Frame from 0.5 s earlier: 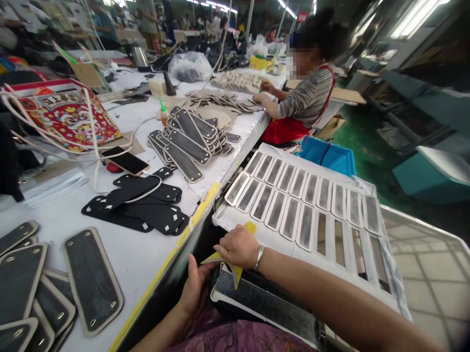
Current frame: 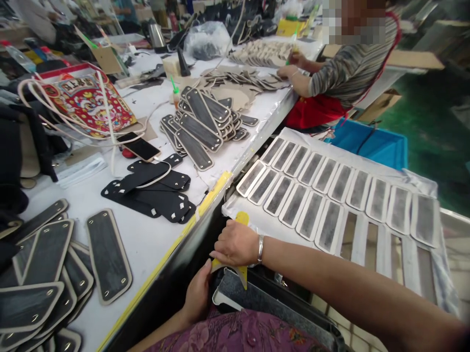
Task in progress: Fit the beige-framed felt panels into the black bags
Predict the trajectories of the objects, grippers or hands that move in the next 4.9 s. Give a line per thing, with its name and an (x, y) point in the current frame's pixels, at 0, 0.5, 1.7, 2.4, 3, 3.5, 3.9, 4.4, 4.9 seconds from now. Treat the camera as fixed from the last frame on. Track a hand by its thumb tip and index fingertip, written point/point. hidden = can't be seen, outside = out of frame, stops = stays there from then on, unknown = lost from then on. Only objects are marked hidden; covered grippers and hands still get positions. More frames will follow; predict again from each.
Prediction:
yellow plastic scraper: (234, 246) (247, 256) outside outside (199, 339) (212, 331) (218, 327) (215, 340) outside
black bag: (275, 315) hidden (264, 347) (262, 344) (268, 335) (274, 332) (275, 333) (278, 340) (275, 339)
beige-framed felt panel: (275, 310) hidden (272, 324) (269, 323) (275, 317) (279, 315) (281, 314) (284, 322) (283, 322)
right hand: (211, 255)/(223, 253) (222, 250)/(234, 255) outside (214, 316)/(202, 327) (208, 316)/(193, 320) (217, 318)/(202, 321) (222, 315)/(208, 318) (221, 314)/(207, 311) (228, 337)/(219, 344)

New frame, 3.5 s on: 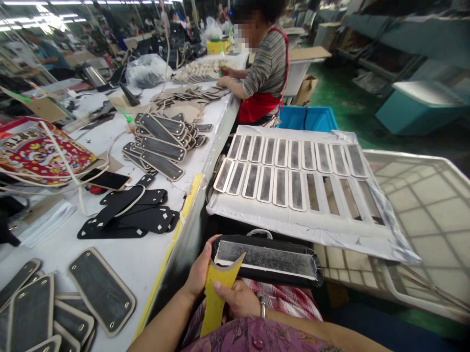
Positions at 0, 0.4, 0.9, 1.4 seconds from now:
yellow plastic scraper: (217, 295) (221, 291) (222, 302) (226, 310)
left hand: (209, 242)/(220, 236) (214, 242)/(221, 235) (236, 242)/(235, 243) (234, 234)/(234, 241)
right hand: (217, 281)/(207, 294) (220, 278)/(212, 291) (219, 279)/(211, 287) (227, 288)/(225, 302)

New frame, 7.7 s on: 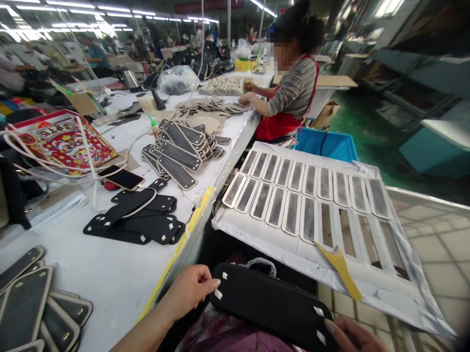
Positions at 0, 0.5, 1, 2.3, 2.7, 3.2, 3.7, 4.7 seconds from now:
left hand: (220, 280)/(208, 288) (219, 280)/(207, 288) (218, 282)/(208, 284) (318, 342)/(317, 307) (329, 347)/(324, 312) (298, 342)/(301, 284) (218, 278)/(212, 278) (248, 301)/(245, 261)

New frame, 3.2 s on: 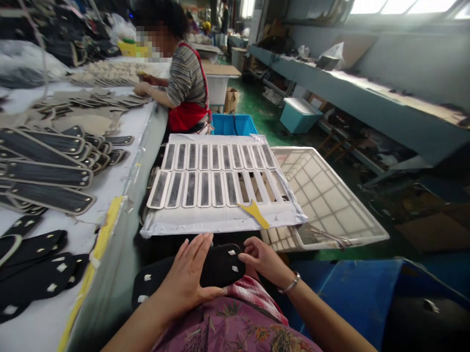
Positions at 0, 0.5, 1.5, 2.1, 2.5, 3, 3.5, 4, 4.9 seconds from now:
left hand: (215, 281)/(210, 239) (133, 280)/(131, 284) (168, 280)/(160, 248) (236, 277)/(232, 248) (233, 288)/(227, 245) (183, 300)/(186, 272) (166, 298)/(166, 264) (162, 295)/(167, 261) (149, 297)/(137, 257)
right hand: (243, 254)/(247, 248) (150, 309)/(146, 263) (226, 247)/(226, 228) (240, 263)/(237, 248) (241, 263)/(237, 246) (216, 287)/(206, 258) (175, 306)/(167, 269) (175, 295)/(177, 258) (162, 299)/(176, 259)

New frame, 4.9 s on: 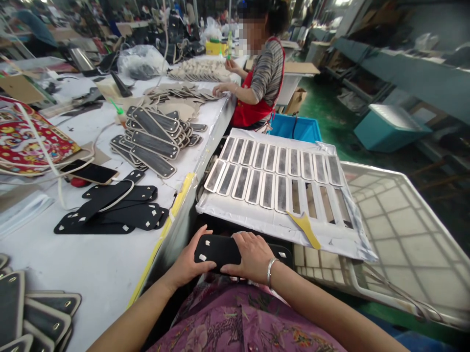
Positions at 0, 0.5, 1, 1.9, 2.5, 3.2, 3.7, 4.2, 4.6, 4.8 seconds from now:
black bag: (241, 267) (243, 263) (244, 273) (235, 273) (247, 276) (247, 279) (242, 277) (245, 276) (242, 274) (241, 279)
black base panel with white tabs: (241, 255) (243, 254) (245, 261) (237, 258) (249, 263) (246, 265) (243, 264) (246, 264) (243, 263) (243, 267)
left hand: (213, 263)/(205, 227) (211, 252)/(207, 230) (214, 258)/(211, 235) (210, 253)/(211, 237) (212, 254)/(216, 238) (213, 252)/(213, 235) (272, 287)/(273, 250) (285, 288)/(284, 251) (287, 283)/(289, 247) (284, 294)/(284, 251)
right hand: (222, 270)/(233, 242) (215, 241)/(225, 240) (267, 255)/(267, 245) (237, 270)/(239, 242) (266, 256)/(265, 252) (276, 266)/(278, 239) (289, 266)/(283, 254) (297, 258)/(283, 254) (293, 252)/(281, 249) (292, 247)/(282, 241)

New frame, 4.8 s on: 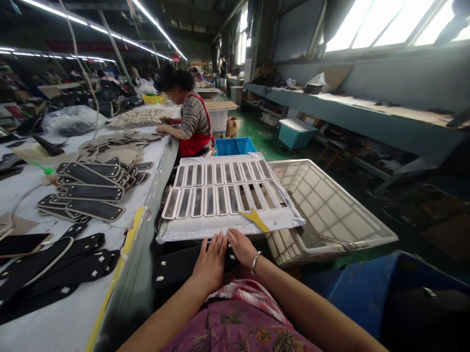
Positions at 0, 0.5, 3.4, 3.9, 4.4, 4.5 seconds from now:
black bag: (195, 276) (196, 271) (208, 250) (208, 252) (148, 241) (154, 240)
black base panel with white tabs: (195, 265) (196, 261) (183, 245) (182, 248) (137, 205) (145, 199)
left hand: (232, 272)/(225, 238) (221, 272)/(213, 238) (202, 254)/(199, 219) (204, 249)/(198, 219) (133, 239)/(121, 223) (132, 235)/(120, 221)
right hand: (226, 231)/(224, 231) (222, 222)/(217, 229) unknown

